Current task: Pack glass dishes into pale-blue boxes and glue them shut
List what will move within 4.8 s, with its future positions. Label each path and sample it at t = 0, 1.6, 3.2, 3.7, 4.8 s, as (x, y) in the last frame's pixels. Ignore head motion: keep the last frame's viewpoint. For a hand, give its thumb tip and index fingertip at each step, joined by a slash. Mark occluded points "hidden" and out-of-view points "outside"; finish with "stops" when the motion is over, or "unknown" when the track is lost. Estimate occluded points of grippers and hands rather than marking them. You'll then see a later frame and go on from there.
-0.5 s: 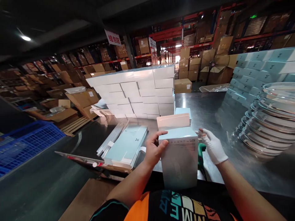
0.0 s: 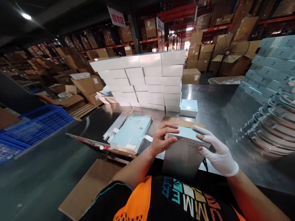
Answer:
green hot glue gun: (206, 143) (206, 143) (206, 143) (206, 143) (200, 141)
pale-blue box: (183, 150) (169, 123) (177, 138) (174, 141) (175, 137)
left hand: (179, 139)/(178, 130) (160, 134)/(152, 125) (171, 153)/(166, 137) (168, 142)/(166, 130) (175, 134)/(170, 127)

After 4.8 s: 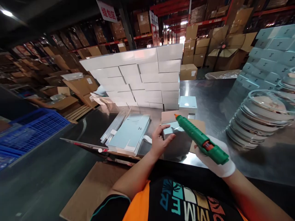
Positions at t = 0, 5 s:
pale-blue box: (176, 136) (191, 97)
pale-blue box: (130, 131) (170, 136)
left hand: (175, 134)/(170, 127) (163, 132)/(155, 122)

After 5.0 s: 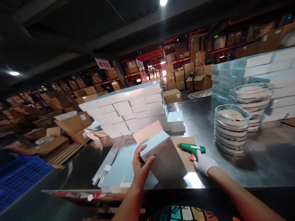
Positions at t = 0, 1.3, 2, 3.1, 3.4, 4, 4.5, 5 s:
pale-blue box: (161, 157) (167, 161) (170, 163) (161, 136) (167, 139) (176, 156) (170, 162) (161, 159)
glass dish: (232, 115) (232, 115) (232, 115) (229, 110) (223, 107) (172, 148) hidden hidden
left hand: (152, 154)/(145, 146) (157, 152)/(153, 145) (164, 161)/(159, 149) (156, 155)/(144, 141) (160, 158)/(149, 144) (174, 177)/(164, 160) (166, 171)/(161, 156) (151, 157)/(150, 152)

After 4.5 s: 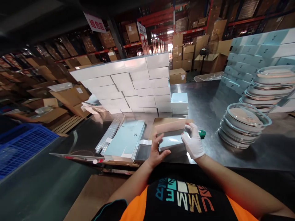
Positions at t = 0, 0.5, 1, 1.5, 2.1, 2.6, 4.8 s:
green hot glue gun: (202, 134) (194, 131) hidden hidden (199, 137) stops
pale-blue box: (172, 141) (166, 138) (172, 137) (171, 137) (174, 139) (174, 143) (180, 93)
pale-blue box: (126, 139) (126, 139) (126, 139) (126, 139) (126, 139) (126, 139) (172, 136)
left hand: (169, 149)/(163, 135) (155, 136)/(153, 130) (169, 138)/(164, 131) (167, 136)/(161, 130) (166, 138)/(164, 131) (167, 146)/(168, 139) (168, 140)/(152, 120)
right hand: (182, 130)/(184, 122) (194, 139)/(196, 132) unknown

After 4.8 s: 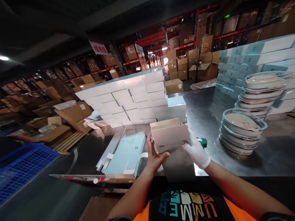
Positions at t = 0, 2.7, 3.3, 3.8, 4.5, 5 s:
pale-blue box: (172, 147) (173, 152) (171, 154) (172, 144) (191, 129) (181, 131)
glass dish: (243, 122) (243, 122) (243, 122) (243, 122) (238, 113) (239, 108)
left hand: (168, 153)/(151, 133) (159, 146)/(156, 137) (164, 151)/(164, 146) (164, 147)/(156, 127) (183, 149)/(185, 140) (173, 151)/(166, 137)
right hand: (181, 141)/(180, 124) (192, 132)/(191, 132) (182, 150)/(178, 145) (202, 143)/(201, 124) (239, 121)/(237, 124) (243, 109)/(243, 113)

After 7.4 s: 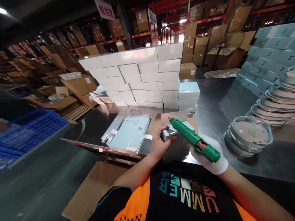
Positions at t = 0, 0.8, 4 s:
green hot glue gun: (194, 139) (200, 139) hidden
pale-blue box: (177, 135) (175, 139) (248, 87)
pale-blue box: (130, 132) (130, 132) (234, 154)
left hand: (176, 135)/(169, 129) (167, 131)/(163, 126) (219, 159)/(194, 125)
right hand: (190, 144)/(192, 145) (202, 127)/(199, 130) outside/(232, 132)

